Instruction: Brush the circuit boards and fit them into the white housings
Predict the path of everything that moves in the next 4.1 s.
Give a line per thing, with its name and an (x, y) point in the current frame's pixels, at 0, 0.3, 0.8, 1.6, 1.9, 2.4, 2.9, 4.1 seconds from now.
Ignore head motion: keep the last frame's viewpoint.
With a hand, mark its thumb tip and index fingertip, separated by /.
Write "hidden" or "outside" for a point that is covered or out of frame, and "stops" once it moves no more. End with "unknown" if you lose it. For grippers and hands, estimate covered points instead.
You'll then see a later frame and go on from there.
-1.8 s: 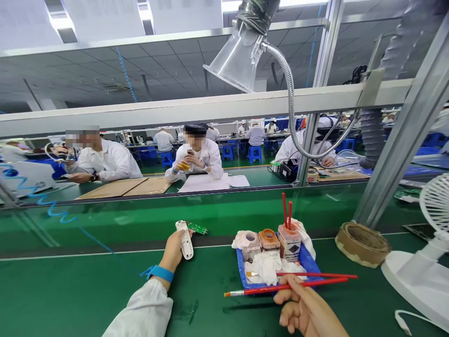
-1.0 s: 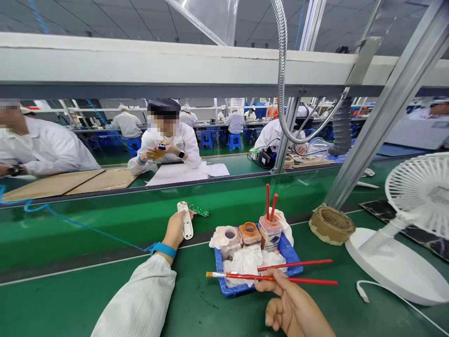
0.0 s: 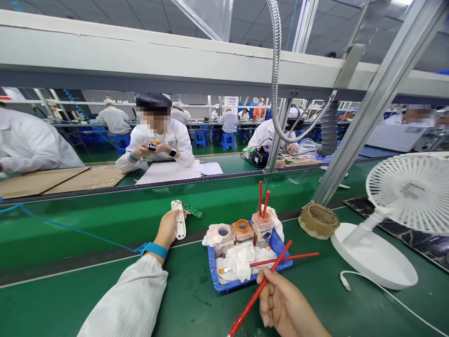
red-handled brush: (260, 288) (261, 290) (262, 292) (266, 283) (266, 284) (267, 281) (264, 286) (265, 287)

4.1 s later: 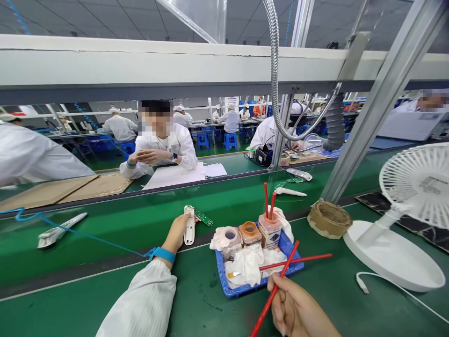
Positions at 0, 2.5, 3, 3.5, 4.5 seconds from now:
red-handled brush: (275, 290) hidden hidden (298, 264) outside
white housing with wired green circuit board: (189, 225) (192, 190) stops
white housing with wired green circuit board: (290, 192) (256, 200) (224, 196) (168, 224) (173, 309)
left hand: (192, 212)/(195, 214) (249, 199)/(250, 199) (226, 192)/(225, 191) (178, 218)/(177, 205) (180, 296)/(191, 274)

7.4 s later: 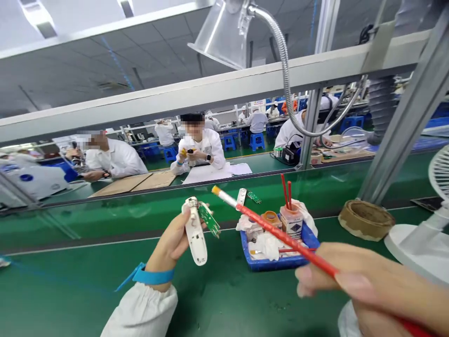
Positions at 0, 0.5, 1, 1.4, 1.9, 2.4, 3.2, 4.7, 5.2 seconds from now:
white housing with wired green circuit board: (195, 231) (210, 248) (211, 252) (210, 255) (212, 255) (211, 256) (216, 258) (208, 248) (212, 247)
left hand: (192, 206)/(199, 206) (207, 224)/(214, 221) (213, 226)/(213, 232) (212, 226)/(217, 227) (218, 229)/(220, 233) (214, 227)/(218, 230) (223, 233)/(219, 238) (201, 236)/(207, 228) (201, 238)/(191, 201)

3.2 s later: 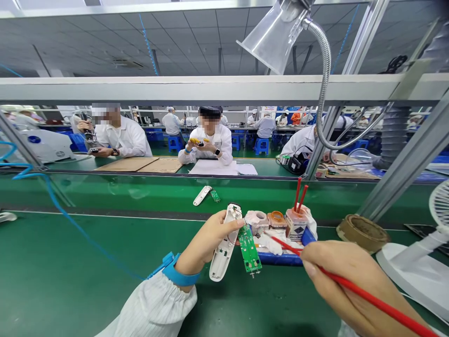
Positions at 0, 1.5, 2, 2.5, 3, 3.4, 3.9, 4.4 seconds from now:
white housing with wired green circuit board: (225, 242) (217, 233) (220, 233) (241, 242) (234, 254) (237, 252) (237, 249) (235, 249)
left hand: (246, 218)/(238, 223) (229, 216)/(231, 211) (228, 218)/(217, 186) (240, 237)/(248, 209) (239, 237)/(238, 200) (241, 231)/(237, 198) (244, 233)/(242, 202) (243, 228)/(243, 204)
right hand: (309, 260)/(311, 278) (291, 235)/(294, 234) (306, 242)/(308, 236) (260, 257)/(243, 250) (266, 235)/(250, 238) (269, 236)/(253, 238) (269, 240)/(251, 236) (269, 241)/(252, 237)

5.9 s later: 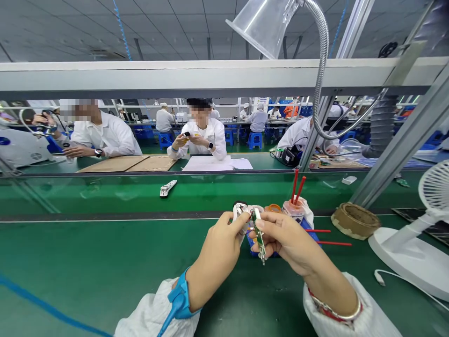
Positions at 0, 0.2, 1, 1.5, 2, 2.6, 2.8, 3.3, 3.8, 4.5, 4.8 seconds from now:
white housing with wired green circuit board: (241, 229) (240, 239) (243, 243) (244, 243) (248, 241) (247, 241) (247, 240) (247, 244) (243, 238) (236, 240) (236, 243)
left hand: (237, 228)/(251, 213) (240, 224)/(255, 213) (247, 230)/(252, 214) (244, 233)/(256, 219) (240, 219)/(240, 200) (245, 221)/(241, 201) (250, 224)/(242, 201) (248, 221)/(240, 199) (243, 218)/(235, 196) (237, 216)/(230, 196) (239, 219)/(232, 199)
right hand: (253, 221)/(248, 222) (253, 219)/(249, 214) (253, 222)/(250, 217) (246, 229)/(248, 217) (245, 232)/(251, 220) (243, 235)/(248, 219) (246, 236)/(249, 216) (249, 241)/(246, 212) (243, 247)/(245, 205) (251, 250)/(231, 237) (244, 251)/(231, 241)

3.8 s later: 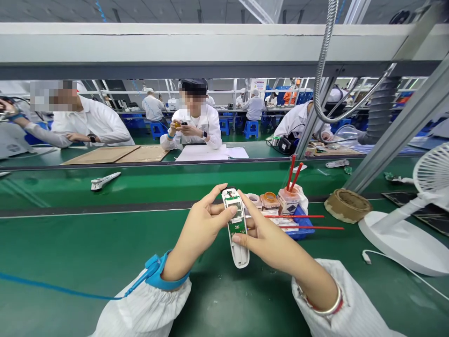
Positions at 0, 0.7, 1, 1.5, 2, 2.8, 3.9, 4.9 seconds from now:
white housing with wired green circuit board: (236, 227) (229, 229) (229, 232) (232, 232) (233, 230) (231, 238) (235, 229) (237, 230)
left hand: (237, 207)/(228, 184) (230, 205)/(224, 185) (232, 208)/(226, 188) (230, 204)/(223, 184) (233, 207)/(224, 184) (238, 207)/(231, 193) (195, 192)/(204, 193) (192, 198)/(195, 202)
right hand: (236, 236)/(239, 193) (244, 239)/(223, 227) (237, 240)/(223, 231) (235, 230)/(242, 212) (229, 222)/(227, 240) (227, 232)/(223, 253) (232, 217)/(229, 238) (233, 217)/(229, 238)

